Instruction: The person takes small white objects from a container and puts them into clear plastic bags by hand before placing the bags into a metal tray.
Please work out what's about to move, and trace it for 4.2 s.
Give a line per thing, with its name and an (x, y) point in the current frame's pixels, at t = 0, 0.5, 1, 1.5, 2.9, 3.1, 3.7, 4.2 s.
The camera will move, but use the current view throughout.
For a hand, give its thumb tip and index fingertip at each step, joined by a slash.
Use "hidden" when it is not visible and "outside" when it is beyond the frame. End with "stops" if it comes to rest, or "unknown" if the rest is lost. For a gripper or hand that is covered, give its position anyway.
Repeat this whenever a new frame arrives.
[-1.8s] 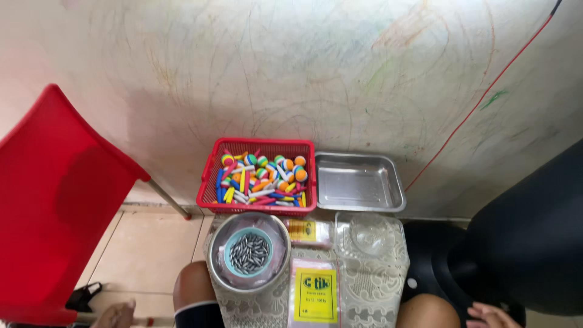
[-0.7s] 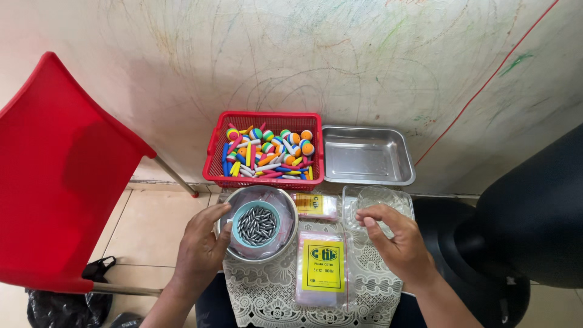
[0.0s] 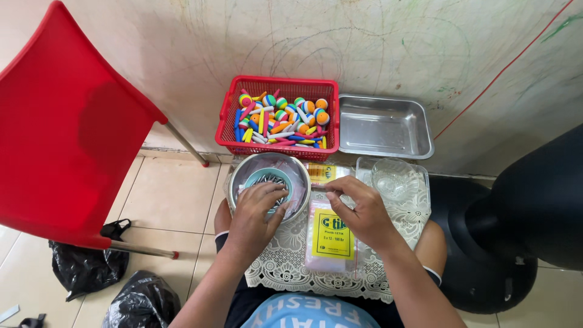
large pack of zip bags with yellow label: (332, 235) (332, 235) (332, 235) (327, 234) (324, 222) (328, 217) stops
left hand: (286, 205)/(287, 193) (309, 222)/(310, 214) (293, 220)/(292, 208) (275, 198)/(272, 187) (277, 210)/(277, 204) (330, 255)/(329, 245) (329, 261)/(330, 242) (329, 256)/(328, 232)
right hand: (330, 194)/(323, 191) (333, 196)/(328, 194) (337, 205)/(334, 198) (325, 236)/(327, 219) (366, 238)/(368, 230) (358, 239)/(358, 235) (352, 241)/(354, 245) (359, 233)/(353, 225)

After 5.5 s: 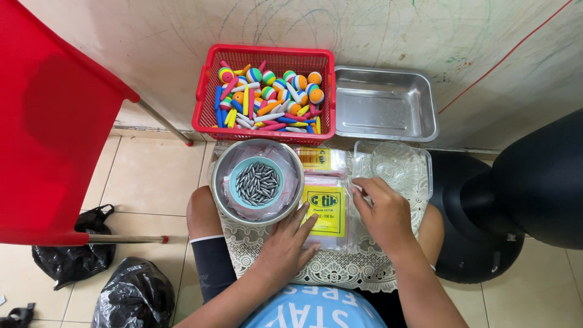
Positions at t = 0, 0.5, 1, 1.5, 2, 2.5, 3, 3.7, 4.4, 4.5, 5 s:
large pack of zip bags with yellow label: (324, 212) (323, 212) (324, 213) (324, 213) (324, 213) (324, 213) (324, 213) (324, 213) (322, 198) (320, 190) (322, 183)
small pack of zip bags with yellow label: (322, 159) (319, 160) (329, 161) (333, 164) (329, 161) (303, 147) (310, 161) (322, 168) (249, 132) (238, 130) (328, 175)
left hand: (319, 246)/(316, 216) (327, 255)/(327, 228) (320, 206)/(321, 175) (333, 180)/(336, 141) (334, 177)/(333, 137) (305, 148)/(308, 118) (298, 154)/(299, 135) (293, 155)/(299, 138) (208, 137)/(219, 125) (197, 137)/(210, 122) (333, 194)/(347, 181)
right hand: (355, 191)/(353, 183) (334, 174)/(330, 150) (336, 179)/(341, 137) (335, 189)/(352, 134) (350, 178)/(340, 170) (356, 179)/(356, 158) (350, 173)/(345, 173) (354, 169)/(348, 165) (320, 233)/(316, 219) (319, 224)/(315, 209) (328, 217)/(321, 203)

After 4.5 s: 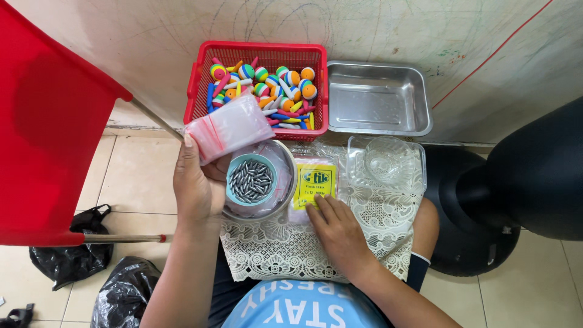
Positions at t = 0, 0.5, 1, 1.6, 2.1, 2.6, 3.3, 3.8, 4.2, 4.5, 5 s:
large pack of zip bags with yellow label: (313, 187) (316, 180) (314, 174) stops
small pack of zip bags with yellow label: (230, 128) (320, 172) stops
left hand: (187, 137)/(201, 121) (325, 191)/(338, 177) (324, 189)/(329, 181) (322, 198)/(328, 181) (218, 179)/(204, 159) (211, 179)/(206, 160) (214, 181)/(208, 160) (208, 176)/(199, 155) (215, 177)/(214, 174) (229, 171)/(224, 164) (236, 155)/(231, 138)
right hand: (313, 221)/(309, 207) (323, 214)/(315, 200) (320, 204)/(322, 197) (318, 212)/(323, 208) (422, 178)/(426, 162) (420, 172)/(421, 156) (413, 172)/(420, 157) (419, 174)/(424, 163) (397, 170)/(393, 160) (319, 175)/(315, 168) (301, 184)/(299, 178)

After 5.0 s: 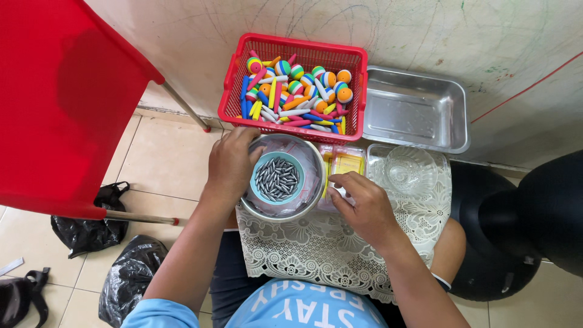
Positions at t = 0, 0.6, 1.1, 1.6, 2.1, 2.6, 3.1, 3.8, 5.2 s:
single clear zip bag: hidden hidden (268, 142) (291, 120) (324, 159) (332, 176) (338, 181) (346, 185) (353, 183)
left hand: (263, 150)/(261, 133) (262, 149)/(264, 145) (261, 145)/(259, 143) (279, 120)/(272, 109) (323, 169)/(327, 136) (319, 186)/(316, 167) (325, 183)/(317, 155) (343, 206)/(331, 151) (324, 185)/(308, 161)
right hand: (328, 189)/(327, 182) (336, 181)/(332, 175) (335, 184)/(330, 179) (342, 176)/(334, 171) (328, 162)/(329, 146) (351, 176)/(348, 173) (357, 174)/(354, 172) (366, 172)/(362, 197) (366, 196)/(360, 190)

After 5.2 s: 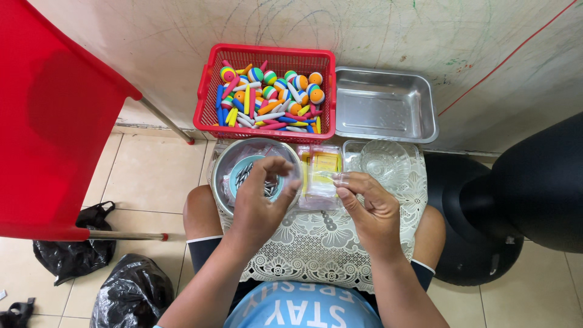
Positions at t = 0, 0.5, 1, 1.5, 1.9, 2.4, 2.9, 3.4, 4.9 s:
single clear zip bag: (326, 179) (311, 188) (281, 180) (271, 174) (271, 173) (271, 172) (273, 171) (290, 172) (311, 193)
small white foam stick: hidden hidden hidden hidden hidden hidden (298, 100) (327, 159) (308, 191)
left hand: (299, 183)/(282, 161) (318, 198)/(316, 176) (293, 184)/(283, 163) (284, 179)/(269, 159) (287, 180)/(272, 157) (286, 180)/(273, 159) (287, 179)/(274, 156) (308, 182)/(295, 154) (312, 198)/(306, 175)
right hand: (340, 190)/(334, 185) (316, 202)/(305, 192) (344, 175)/(330, 169) (318, 118)/(315, 114) (299, 97)/(295, 87) (290, 107)/(292, 103) (309, 102)/(311, 99) (351, 163)/(348, 156) (335, 201)/(327, 200)

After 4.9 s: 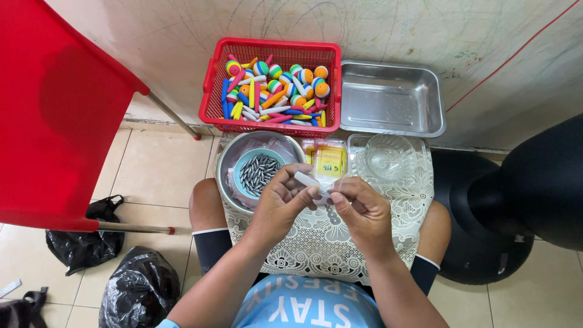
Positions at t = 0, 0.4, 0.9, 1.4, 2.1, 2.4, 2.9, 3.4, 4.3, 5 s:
single clear zip bag: (314, 185) (314, 185) (315, 180) (316, 184) (322, 195) (319, 188) (315, 195) stops
small white foam stick: (312, 183) (306, 184) (309, 177) (309, 184) (321, 200) (320, 193) (313, 200) (310, 199) (311, 203) hidden
left hand: (316, 190)/(310, 168) (317, 189)/(310, 171) (315, 184)/(304, 185) (318, 194)/(309, 179) (303, 190)/(301, 189) (289, 180)/(288, 182) (323, 193)/(323, 188) (322, 189)/(320, 185) (331, 201)/(332, 197) (330, 196)/(329, 195)
right hand: (338, 193)/(330, 192) (327, 201)/(323, 198) (324, 201)/(317, 199) (331, 200)/(327, 199) (347, 202)/(340, 203) (346, 195)/(344, 197) (336, 203)/(333, 206) (330, 202)/(330, 206) (334, 204)/(332, 203) (331, 202)/(333, 200)

